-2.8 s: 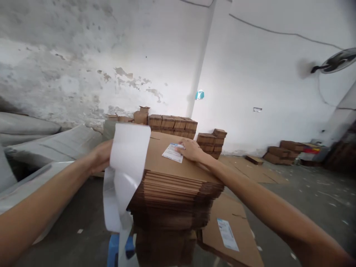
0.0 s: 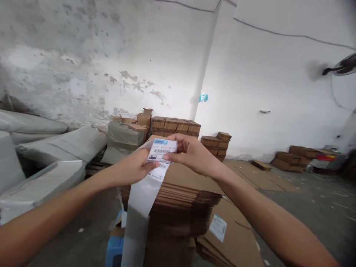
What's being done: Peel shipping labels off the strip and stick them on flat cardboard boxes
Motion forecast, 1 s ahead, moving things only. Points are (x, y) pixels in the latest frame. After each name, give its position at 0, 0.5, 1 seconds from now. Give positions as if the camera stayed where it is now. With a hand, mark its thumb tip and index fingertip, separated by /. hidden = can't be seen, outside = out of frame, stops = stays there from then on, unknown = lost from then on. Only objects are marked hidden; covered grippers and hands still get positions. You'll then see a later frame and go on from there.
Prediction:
white strip of shipping labels: (144, 191) (140, 182) (145, 195)
flat cardboard box: (184, 175) (184, 175) (185, 165)
printed shipping label: (159, 157) (181, 126) (188, 164)
left hand: (162, 166)/(167, 156) (119, 144)/(125, 140) (153, 158)/(149, 166)
right hand: (170, 155)/(167, 141) (192, 117)/(188, 119) (213, 168)/(214, 170)

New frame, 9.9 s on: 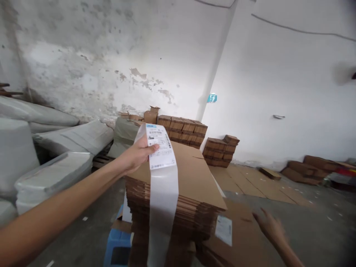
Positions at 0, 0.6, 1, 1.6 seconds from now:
white strip of shipping labels: (163, 182) (155, 181) (136, 193) (144, 181)
flat cardboard box: (236, 234) (235, 243) (235, 243) hidden
printed shipping label: (160, 146) (168, 143) (173, 166) hidden
left hand: (163, 145)/(163, 135) (135, 141)/(142, 141) (142, 152)/(140, 160) (152, 144)/(155, 141)
right hand: (251, 202)/(251, 196) (185, 140)/(183, 140) (175, 169)/(180, 155) unknown

